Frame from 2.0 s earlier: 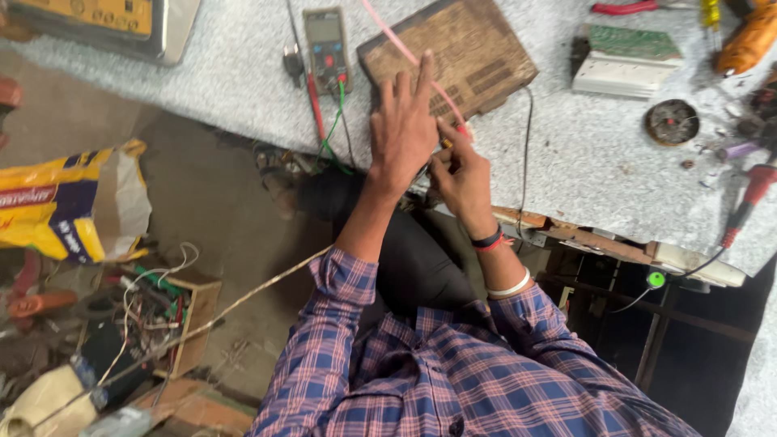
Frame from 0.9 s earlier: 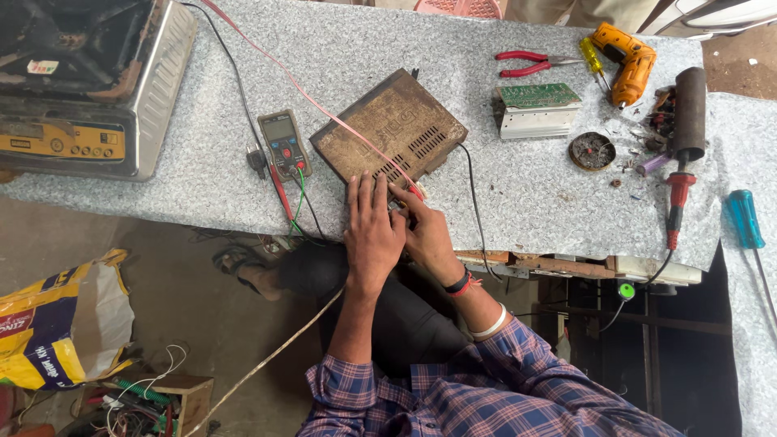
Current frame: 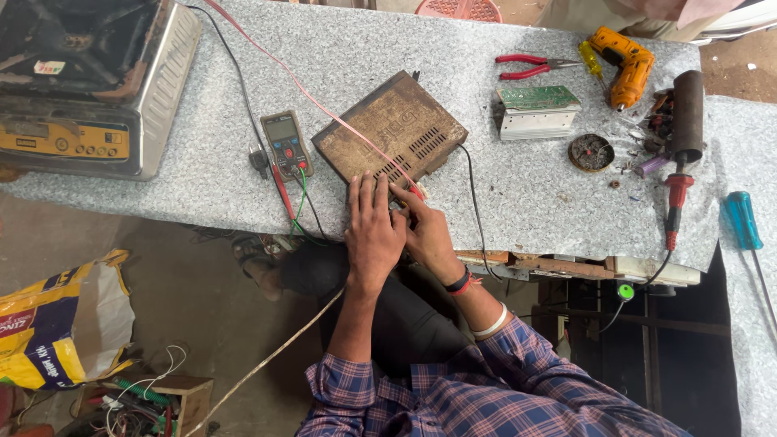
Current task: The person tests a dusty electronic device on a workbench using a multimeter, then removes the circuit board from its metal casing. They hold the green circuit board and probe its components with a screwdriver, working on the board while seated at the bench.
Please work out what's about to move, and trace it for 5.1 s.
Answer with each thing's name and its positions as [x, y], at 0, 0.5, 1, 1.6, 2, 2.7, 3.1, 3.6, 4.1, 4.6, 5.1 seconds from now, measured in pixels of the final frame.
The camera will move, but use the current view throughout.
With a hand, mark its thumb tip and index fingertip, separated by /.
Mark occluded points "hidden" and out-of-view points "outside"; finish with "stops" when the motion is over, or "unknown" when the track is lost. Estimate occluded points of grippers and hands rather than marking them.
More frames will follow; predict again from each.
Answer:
off-white coaxial cable: [265, 362] [262, 362] [268, 358] [274, 352] [275, 352] [279, 348] [278, 350] [283, 344] [286, 342] [286, 344] [280, 348]

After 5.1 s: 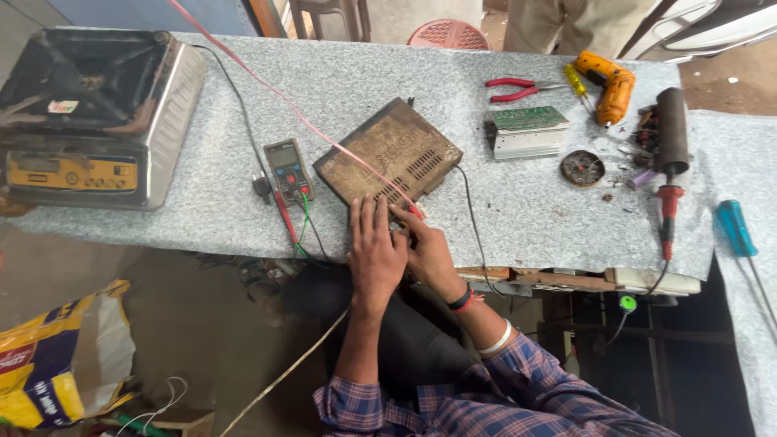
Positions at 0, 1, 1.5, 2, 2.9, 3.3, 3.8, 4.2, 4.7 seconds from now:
off-white coaxial cable: [285, 373] [287, 374] [280, 378] [287, 372] [275, 385] [286, 372] [301, 356] [301, 355] [296, 362]

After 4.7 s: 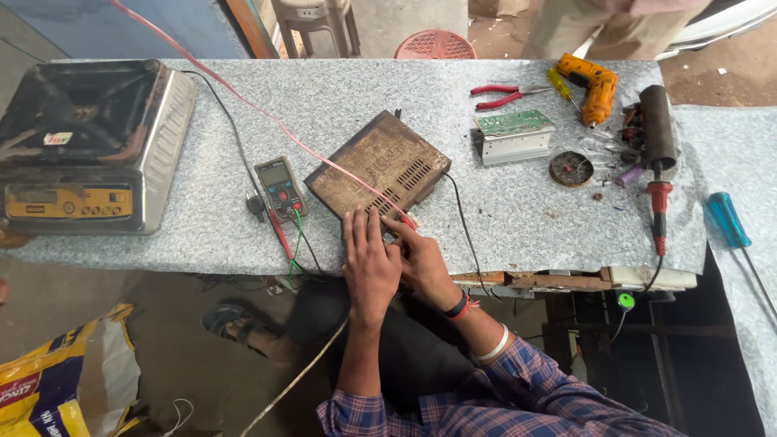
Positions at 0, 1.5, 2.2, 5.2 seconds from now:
off-white coaxial cable: [297, 378] [291, 384] [283, 394] [259, 411]
left hand: [387, 241]/[370, 210] [388, 239]/[370, 209] [386, 249]/[371, 220] [389, 237]/[390, 248]

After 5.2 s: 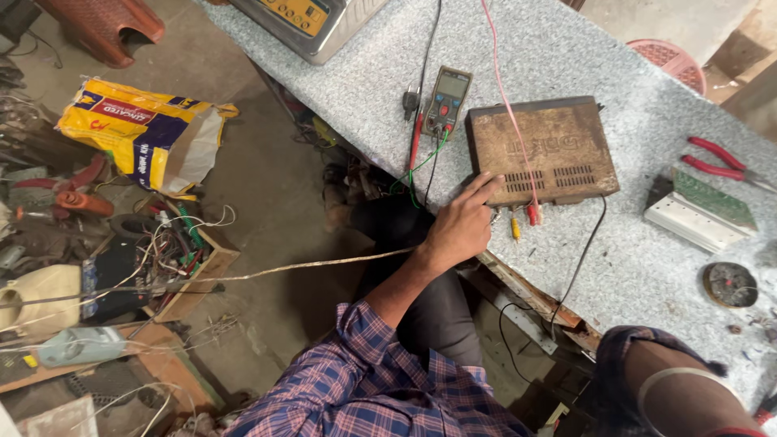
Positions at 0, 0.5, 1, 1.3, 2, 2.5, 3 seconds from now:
off-white coaxial cable: [285, 267] [287, 267] [288, 269] [285, 269] [287, 262] [267, 259] [183, 299]
left hand: [483, 217]/[475, 227] [483, 218]/[479, 225] [483, 217]/[482, 220] [476, 222]/[470, 227] [451, 224]/[442, 224] [410, 204]/[402, 200] [252, 227]/[246, 228]

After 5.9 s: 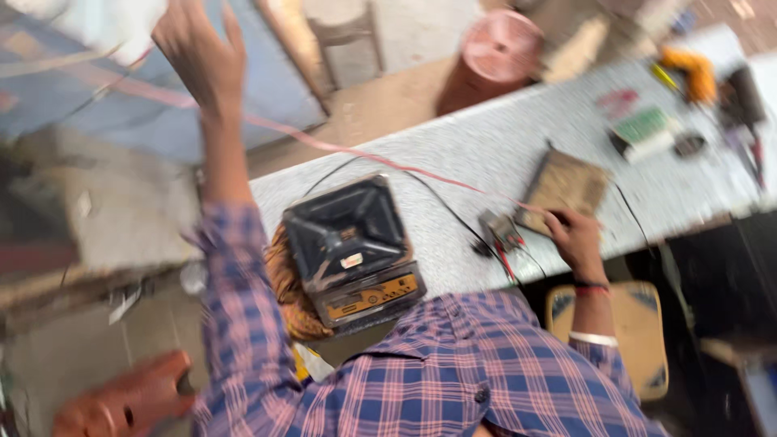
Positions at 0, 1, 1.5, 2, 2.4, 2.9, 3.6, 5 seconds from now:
pink RCA cable with red, yellow and white plugs: [352, 153] [410, 165] [377, 156] [394, 167] [379, 152] [375, 150] [378, 165] [524, 123]
left hand: [259, 19]/outside [566, 216]/[565, 214] [567, 234]/[570, 216] [562, 215]/[538, 172] stops
right hand: [545, 212]/[547, 208] [582, 225]/[593, 208] [588, 210]/[596, 213] [596, 209]/[594, 208] [600, 206]/[598, 208] [599, 199]/[588, 198] [600, 204]/[598, 197] outside/[758, 173]

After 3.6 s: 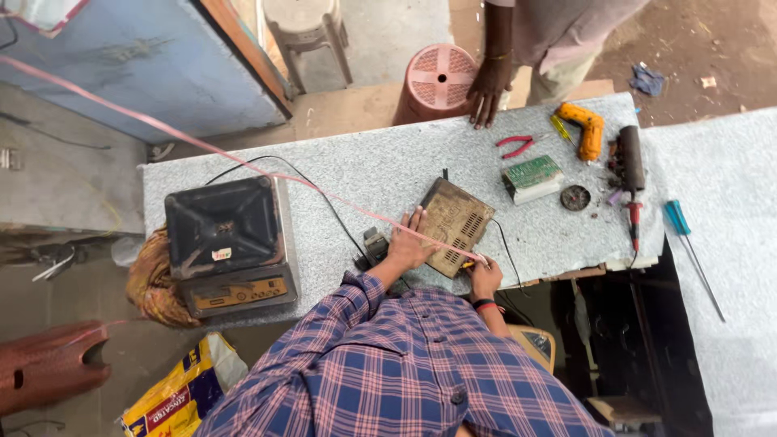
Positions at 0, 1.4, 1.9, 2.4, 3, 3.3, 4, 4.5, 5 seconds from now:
pink RCA cable with red, yellow and white plugs: [249, 166] [376, 148] [297, 183] [198, 202] [329, 271] [424, 317] outside [417, 375] [430, 325]
right hand: [478, 240]/[481, 234] [624, 230]/[605, 233] [623, 294]/[607, 285] [538, 244]/[524, 242] [456, 285]/[423, 271] [487, 338]/[472, 327] outside [430, 413]/[469, 387] [433, 346]/[428, 339]

